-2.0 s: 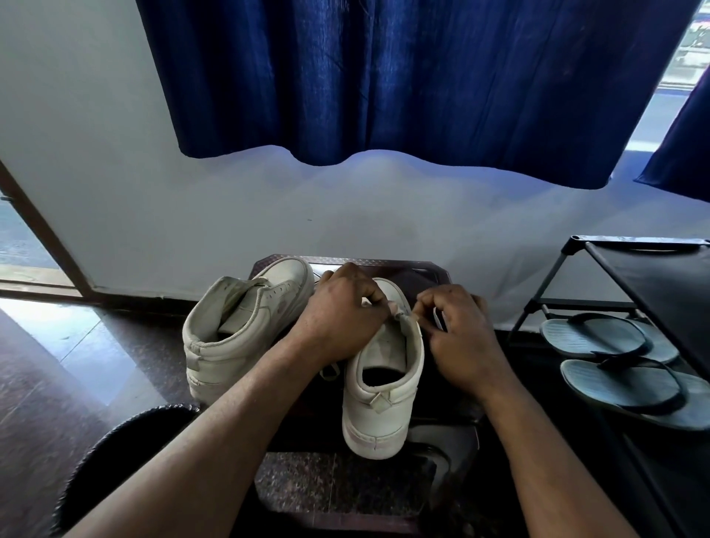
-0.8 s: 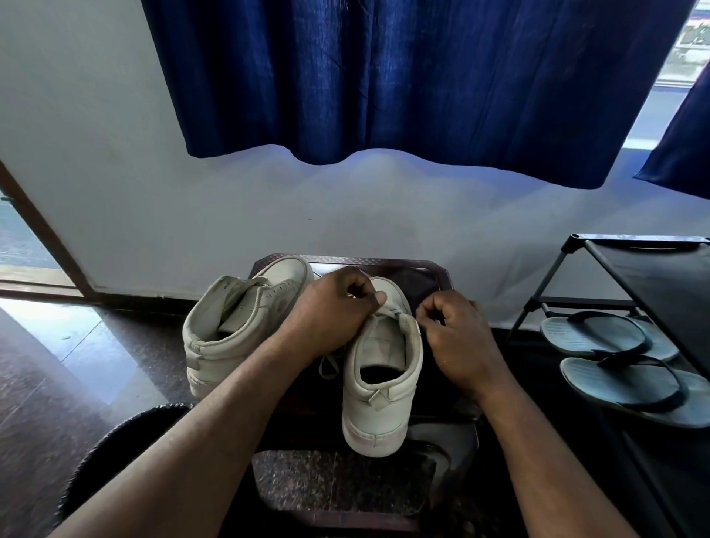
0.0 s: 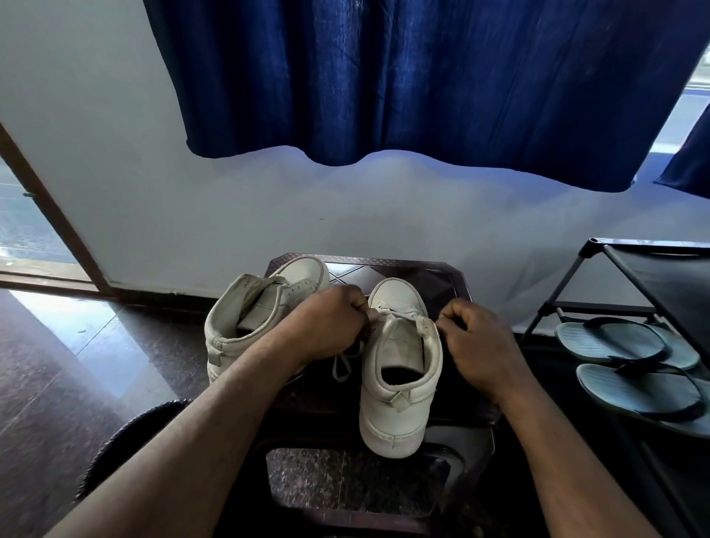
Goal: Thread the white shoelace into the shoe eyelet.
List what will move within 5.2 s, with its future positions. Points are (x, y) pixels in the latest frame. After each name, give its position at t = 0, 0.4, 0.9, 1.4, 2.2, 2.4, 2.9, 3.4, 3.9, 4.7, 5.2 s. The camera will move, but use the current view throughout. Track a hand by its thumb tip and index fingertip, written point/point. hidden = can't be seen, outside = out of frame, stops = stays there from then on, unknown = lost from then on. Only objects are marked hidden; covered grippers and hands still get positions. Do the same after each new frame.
white shoelace: (399, 314) (401, 314) (398, 316) (429, 313) (443, 271) (449, 262) (437, 268) (439, 276) (430, 276) (439, 281) (416, 288)
left hand: (375, 310)/(366, 323) (388, 307)/(374, 331) (371, 308)/(354, 325) (374, 320)/(373, 315) (399, 285)/(400, 293) (427, 264)/(438, 264) (400, 267)/(382, 290) (411, 270)/(399, 279) (381, 275)/(384, 280) (424, 281)/(419, 286) (406, 323)/(381, 324)
right hand: (436, 319)/(438, 332) (423, 315)/(425, 326) (436, 317)/(437, 331) (453, 302)/(451, 291) (493, 275)/(496, 261) (467, 282)/(469, 271) (483, 277)/(488, 266) (475, 280)/(479, 272) (473, 280)/(478, 270) (463, 288)/(465, 278) (455, 272)/(452, 263)

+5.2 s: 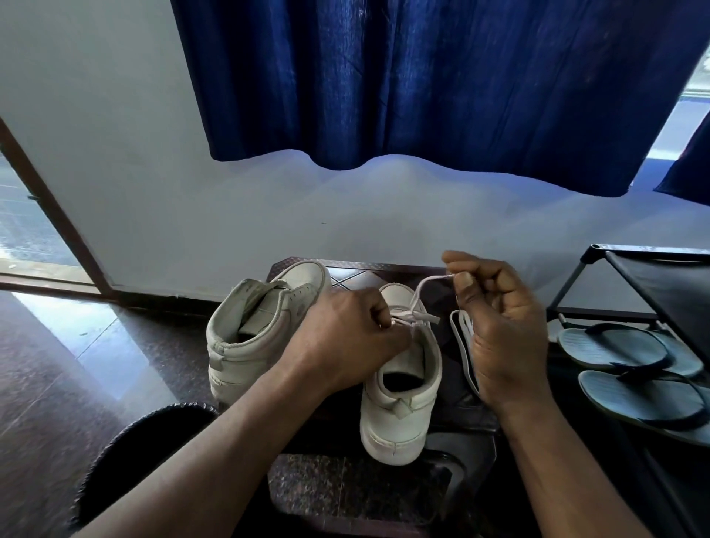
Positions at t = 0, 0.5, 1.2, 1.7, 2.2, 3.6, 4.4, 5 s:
white shoelace: (418, 294) (381, 313) (382, 317) (387, 315) (377, 316) (425, 303) (433, 316) (433, 311)
left hand: (407, 328)/(382, 330) (379, 315)/(369, 332) (381, 312)/(373, 328) (384, 318)/(385, 328) (347, 329)/(358, 330) (379, 319)/(379, 327) (391, 296)/(379, 323) (368, 313)/(370, 317)
right hand: (457, 278)/(454, 269) (390, 313)/(399, 313) (392, 328)/(400, 325) (400, 327)/(410, 318) (398, 323)/(401, 313) (483, 268)/(484, 258) (500, 263)/(497, 250) (481, 269)/(478, 258)

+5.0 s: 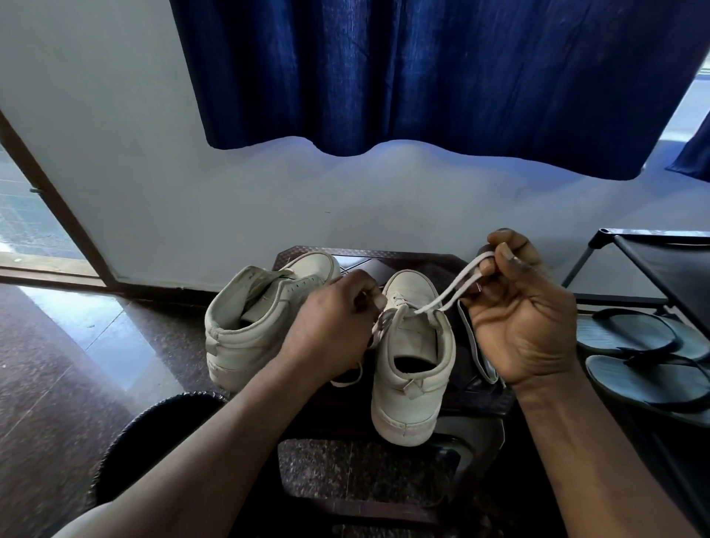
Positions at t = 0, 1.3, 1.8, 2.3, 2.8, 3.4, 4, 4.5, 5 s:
white shoelace: (444, 296) (411, 303) (408, 304) (411, 305) (391, 316) (395, 303) (454, 276) (456, 291) (427, 289)
left hand: (377, 299)/(379, 303) (359, 323)/(356, 325) (377, 314)/(378, 322) (394, 307)/(384, 321) (384, 311)/(373, 318) (406, 257)/(401, 245) (419, 288)/(409, 296) (430, 273)/(421, 297) (422, 273)/(424, 296)
right hand: (493, 253)/(490, 242) (432, 284)/(429, 267) (422, 295)/(416, 281) (416, 320)/(415, 301) (425, 319)/(419, 310) (412, 292)/(405, 286) (505, 266)/(502, 256) (521, 263)/(530, 259) (438, 269)/(432, 299)

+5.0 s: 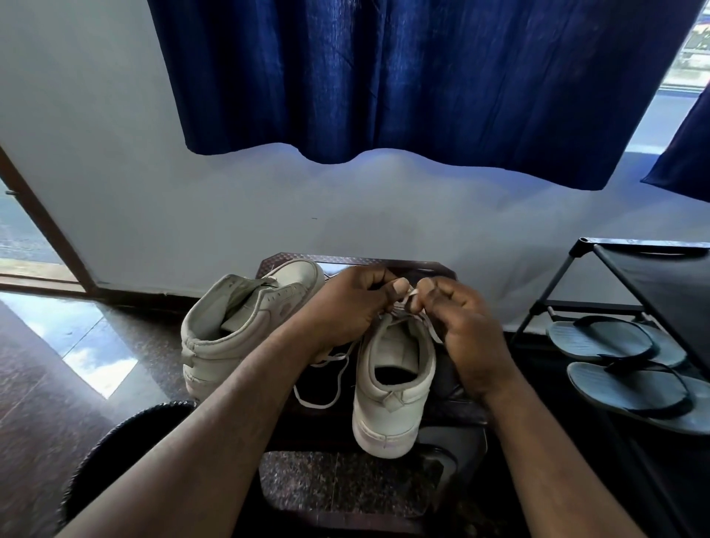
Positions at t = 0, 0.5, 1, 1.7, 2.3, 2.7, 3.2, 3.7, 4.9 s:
white shoelace: (408, 298) (434, 277) (427, 281) (407, 279) (414, 304) (416, 315) (427, 319) (424, 314) (432, 316)
left hand: (404, 282)/(405, 305) (361, 284)/(356, 298) (419, 280)/(420, 280) (372, 275)/(366, 276) (415, 284)/(415, 294) (408, 310)/(404, 317) (417, 316)/(412, 321) (414, 314)/(407, 323) (404, 308)/(402, 320)
right hand: (419, 279)/(413, 308) (537, 254)/(534, 263) (443, 278)/(428, 296) (447, 279)/(436, 297) (427, 283)/(417, 299) (417, 323)/(420, 321) (438, 325)/(432, 331) (428, 314)/(424, 319) (448, 299)/(453, 293)

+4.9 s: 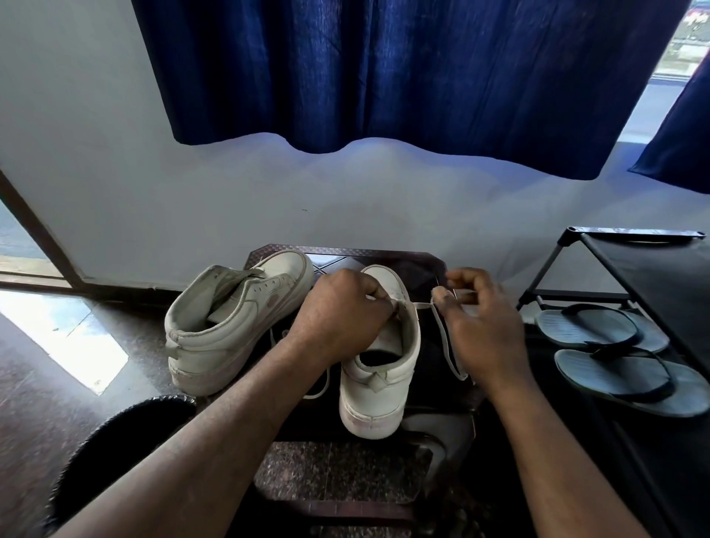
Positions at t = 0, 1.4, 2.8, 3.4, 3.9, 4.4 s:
white shoelace: (420, 305) (426, 311) (409, 306) (409, 304) (399, 301) (385, 301)
left hand: (392, 297)/(391, 309) (396, 297)/(390, 309) (393, 296)/(390, 307) (390, 294)/(389, 301) (396, 292)/(364, 304) (364, 295)/(353, 318)
right hand: (437, 288)/(441, 282) (439, 310)/(446, 321) (418, 313)/(419, 317) (409, 301)/(406, 312) (408, 310)/(409, 320) (411, 306)/(409, 318)

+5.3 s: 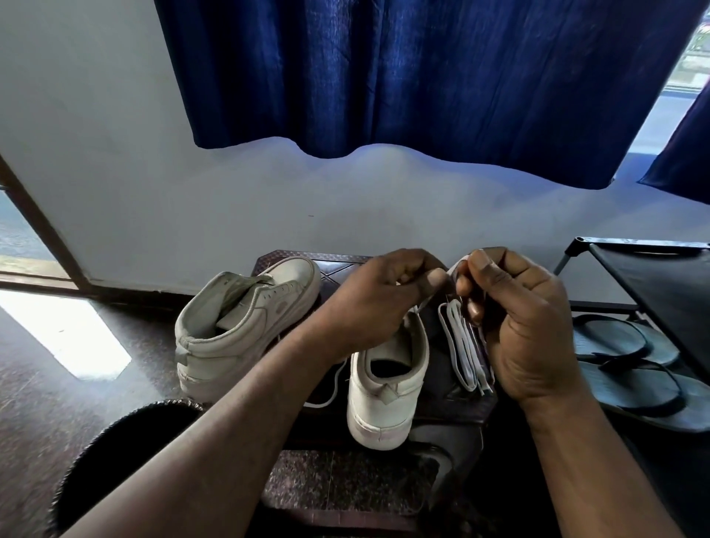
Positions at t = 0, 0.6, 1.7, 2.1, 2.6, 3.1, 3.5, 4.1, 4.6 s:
white shoelace: (453, 270) (444, 265) (438, 273) (418, 311) (368, 307) stops
left hand: (441, 274)/(447, 290) (422, 265)/(417, 273) (417, 285)/(411, 291) (392, 322)/(361, 330) (360, 311)/(352, 321) (372, 312)/(366, 326) (362, 312)/(365, 324) (374, 312)/(364, 328) (367, 305)/(368, 321)
right hand: (475, 255)/(460, 274) (470, 261)/(457, 278) (476, 256)/(478, 276) (444, 267)/(452, 264) (380, 309)/(378, 308) (377, 320)/(380, 315) (381, 322)/(384, 318) (380, 321)/(381, 316) (377, 319)/(377, 307)

